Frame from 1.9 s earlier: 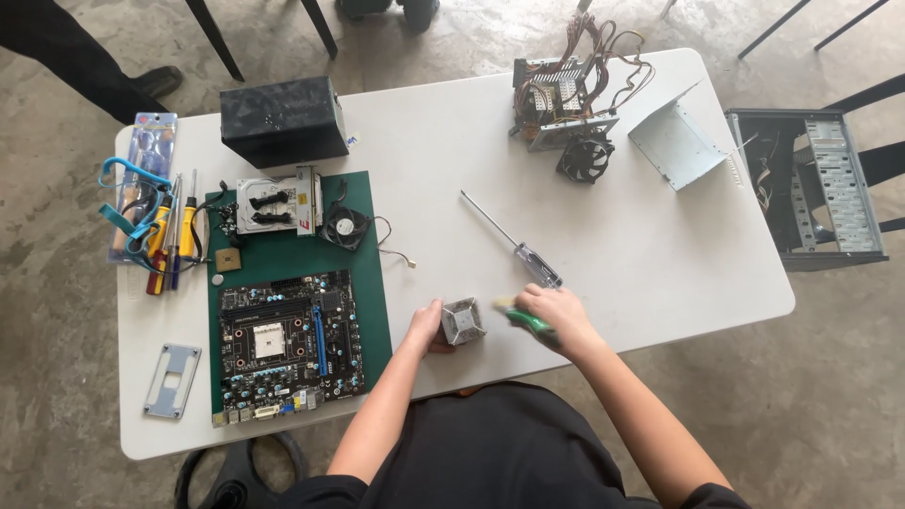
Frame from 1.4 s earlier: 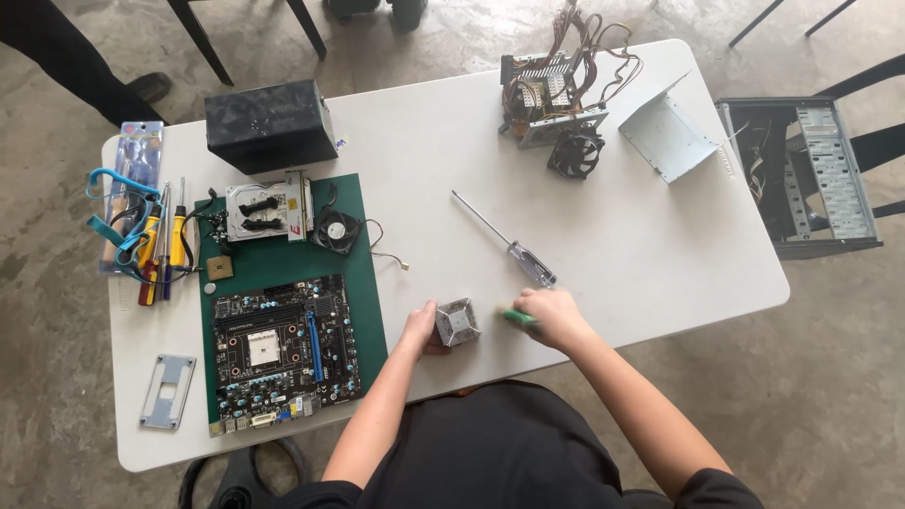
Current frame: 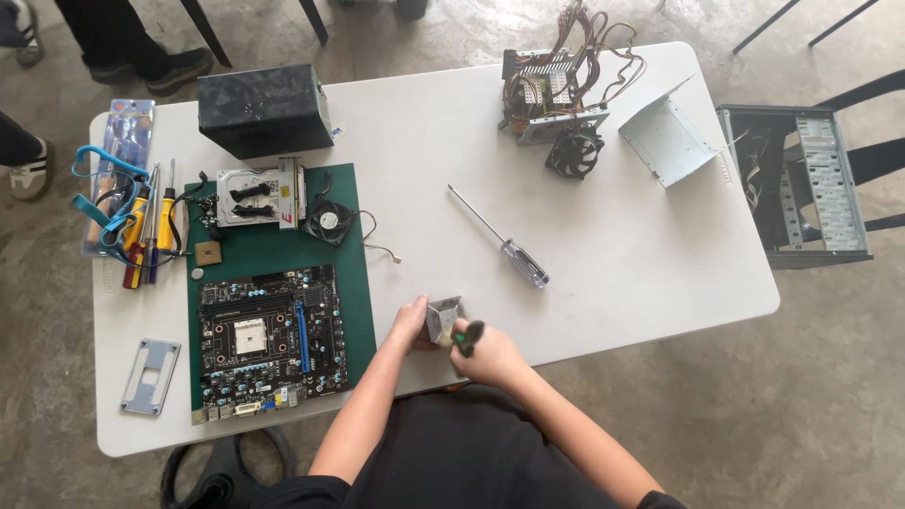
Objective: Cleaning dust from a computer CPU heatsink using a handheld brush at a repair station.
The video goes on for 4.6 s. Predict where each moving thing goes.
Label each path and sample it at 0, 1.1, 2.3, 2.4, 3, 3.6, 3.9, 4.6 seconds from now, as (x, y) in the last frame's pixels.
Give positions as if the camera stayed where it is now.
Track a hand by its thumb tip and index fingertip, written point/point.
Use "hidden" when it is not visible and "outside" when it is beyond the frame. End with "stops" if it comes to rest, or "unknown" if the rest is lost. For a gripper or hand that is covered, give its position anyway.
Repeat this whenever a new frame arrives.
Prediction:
square finned aluminum heatsink: (445, 320) (446, 317) (443, 316) (447, 319) (447, 321) (448, 317) (465, 302) (458, 314)
green-handled paintbrush: (462, 338) (461, 345) (467, 309) (480, 306) (475, 301) (556, 324) (573, 330) (530, 327)
left hand: (448, 296)/(440, 314) (448, 295)/(441, 314) (447, 295)/(441, 314) (447, 295)/(440, 313) (445, 299)/(438, 318) (453, 308)/(440, 310) (453, 315)/(466, 301) (449, 350)/(434, 301)
right hand: (453, 350)/(454, 339) (444, 371)/(456, 336) (450, 324)/(457, 299) (494, 306)/(492, 286) (476, 313)/(474, 281) (536, 316)/(541, 295) (551, 323)/(557, 300) (511, 321)/(514, 298)

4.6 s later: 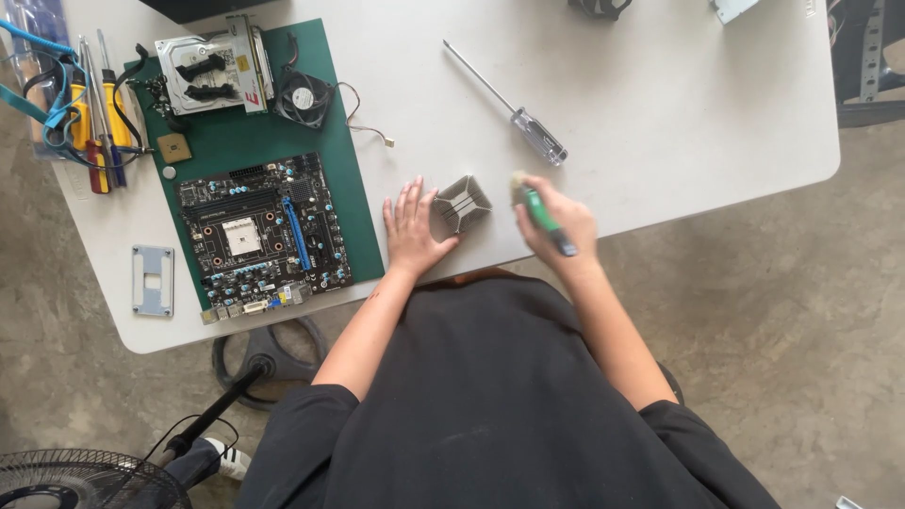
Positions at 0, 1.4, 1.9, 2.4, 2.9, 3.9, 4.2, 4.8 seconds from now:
square finned aluminum heatsink: (462, 204) (482, 173) (490, 176) (472, 189) (466, 192) (467, 190) (470, 187) (473, 183)
green-handled paintbrush: (542, 215) (499, 200) (484, 209) (563, 206) (510, 222) (528, 212) (450, 222) (459, 214)
left hand: (455, 242)/(435, 190) (464, 235)/(440, 190) (464, 237)/(434, 189) (458, 230)/(446, 178) (460, 234)/(441, 184) (464, 230)/(443, 180) (457, 224)/(445, 180) (455, 221)/(445, 177)
right hand: (521, 209)/(524, 182) (487, 190)/(493, 161) (444, 196)/(452, 179) (544, 181)/(529, 190) (498, 192)/(516, 179) (507, 191)/(513, 171) (448, 229)/(436, 201) (444, 223)/(438, 201)

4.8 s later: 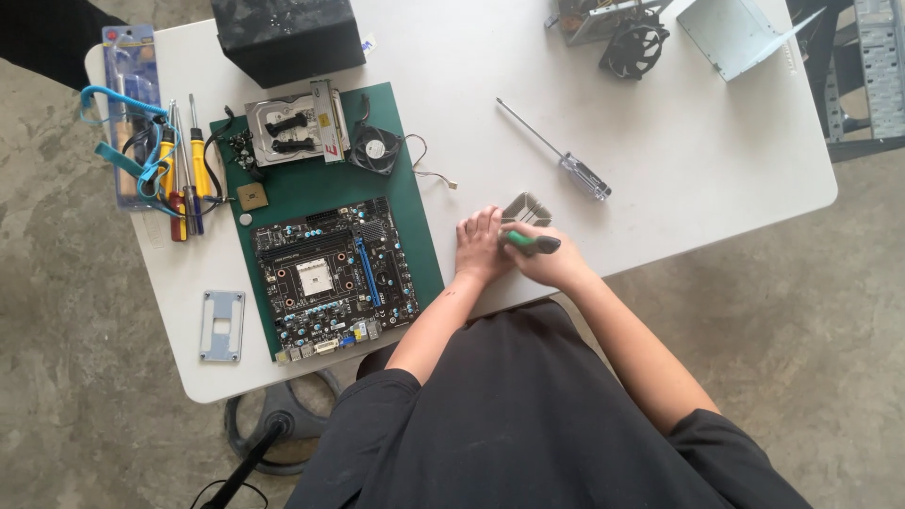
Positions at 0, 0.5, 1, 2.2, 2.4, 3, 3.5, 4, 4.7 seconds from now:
square finned aluminum heatsink: (526, 215) (522, 219) (520, 228) (519, 229) (516, 231) (513, 230) (513, 234) (514, 232) (517, 221)
green-handled paintbrush: (525, 240) (536, 243) (549, 231) (561, 208) (548, 218) (539, 224) (540, 219) (538, 242) (637, 217)
right hand: (510, 250)/(503, 230) (532, 238)/(536, 216) (546, 231)/(541, 204) (530, 215)/(538, 207) (525, 224)/(538, 214) (530, 222)/(536, 225) (525, 215)/(532, 222) (528, 231)/(537, 229) (585, 205)/(611, 186)

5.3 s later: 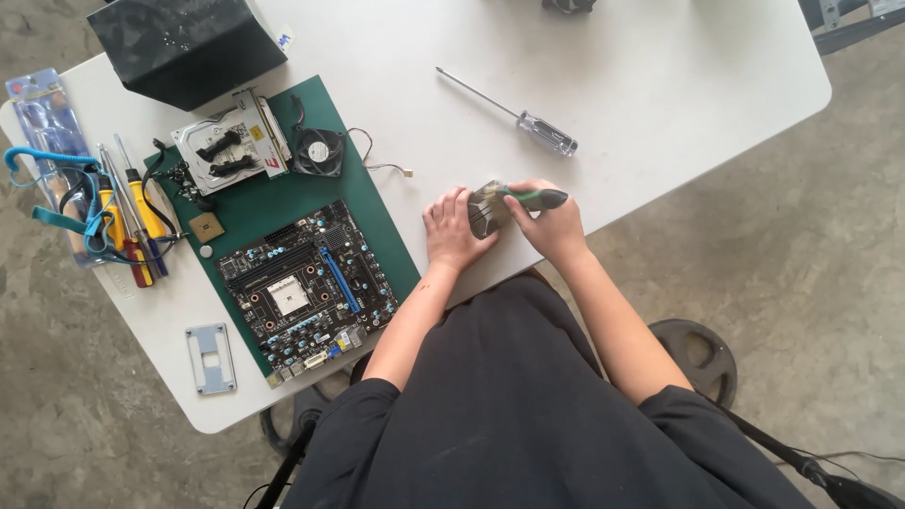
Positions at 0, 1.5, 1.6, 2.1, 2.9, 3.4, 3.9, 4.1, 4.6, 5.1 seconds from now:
square finned aluminum heatsink: (488, 209) (486, 204) (487, 204) (486, 204) (486, 205) (485, 205) (481, 204) (470, 195) (449, 191) (448, 207)
green-handled paintbrush: (526, 198) (530, 173) (533, 166) (509, 178) (514, 176) (518, 188) (568, 198) (581, 225) (544, 204) (514, 177)
left hand: (498, 236)/(470, 191) (495, 231)/(465, 187) (494, 230)/(465, 186) (495, 229)/(465, 186) (495, 232)/(464, 188) (492, 231)/(464, 187) (494, 223)/(461, 188) (459, 188)/(452, 205) (450, 200)/(425, 188) (465, 229)/(425, 193)
right hand: (508, 198)/(511, 188) (510, 187)/(510, 165) (508, 176)/(504, 153) (494, 186)/(487, 167) (506, 182)/(501, 163) (498, 194)/(493, 174) (543, 185)/(547, 165) (553, 210)/(559, 194) (518, 197)/(518, 180) (505, 172)/(507, 154)

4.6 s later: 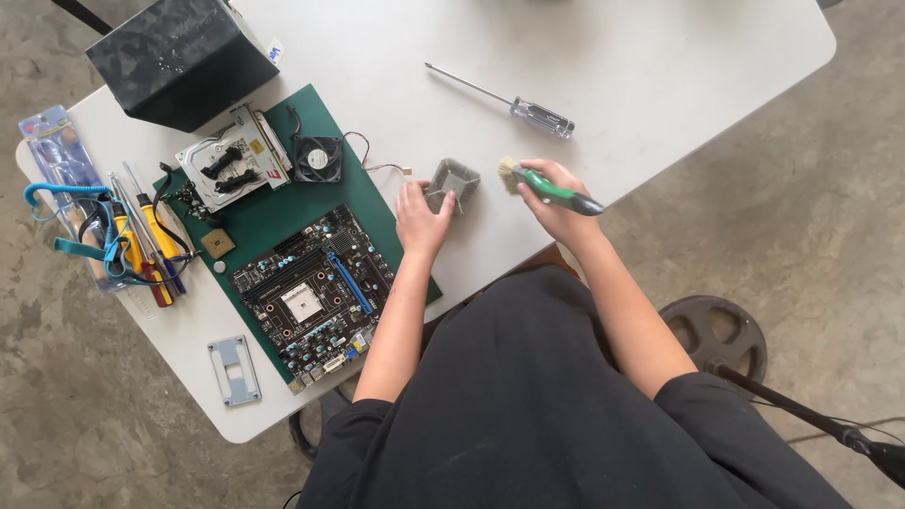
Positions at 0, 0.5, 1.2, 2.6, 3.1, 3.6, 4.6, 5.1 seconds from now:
square finned aluminum heatsink: (452, 185) (453, 201) (473, 217) stops
green-handled paintbrush: (547, 188) (515, 164) (492, 196) (491, 201) (482, 215) (487, 210) (482, 195) (488, 195)
left hand: (453, 194)/(428, 185) (472, 222)/(429, 190) (488, 245)/(455, 194) stops
right hand: (521, 184)/(520, 166) (506, 160)/(506, 142) (481, 198)/(480, 186) (481, 205)/(472, 187) (476, 217)/(463, 199) (477, 213)/(464, 196) (478, 202)/(468, 182) (482, 201)/(474, 182)

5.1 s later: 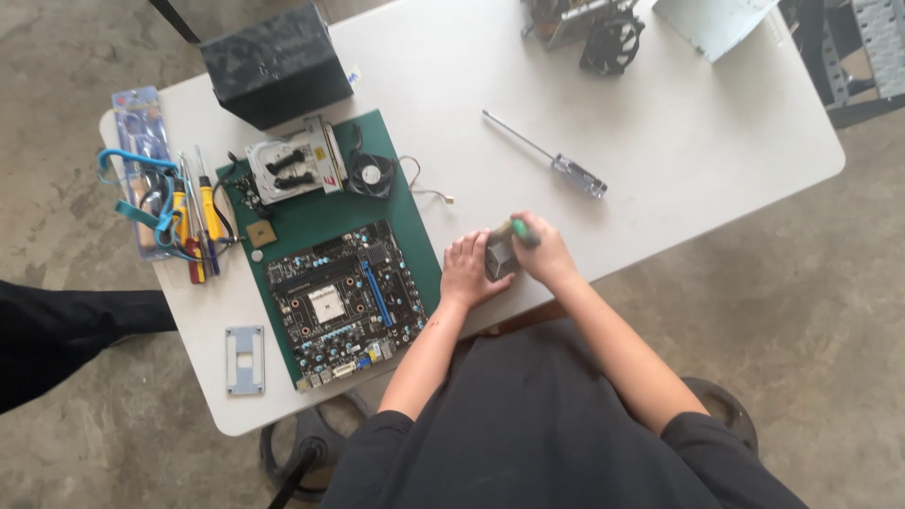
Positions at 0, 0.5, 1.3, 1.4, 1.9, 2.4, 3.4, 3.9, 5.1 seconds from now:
square finned aluminum heatsink: (501, 253) (497, 256) (497, 239) (490, 236) (518, 239) (507, 235) stops
green-handled paintbrush: (520, 230) (520, 249) (564, 245) (577, 234) (545, 220) (522, 259) (544, 217) (537, 217) (530, 222)
left hand: (513, 280)/(487, 230) (514, 283)/(487, 231) (515, 256)/(473, 226) (515, 245)/(460, 225) (529, 258)/(509, 209) (505, 249)/(492, 213) (524, 243)/(494, 214) (522, 250)/(494, 214) (522, 252)/(494, 217)
right hand: (514, 235)/(510, 216) (506, 246)/(499, 227) (548, 247)/(542, 227) (553, 243)/(549, 226) (532, 231)/(524, 211) (525, 253)/(511, 235) (524, 227)/(521, 206) (521, 224)/(543, 227) (517, 232)/(519, 207)

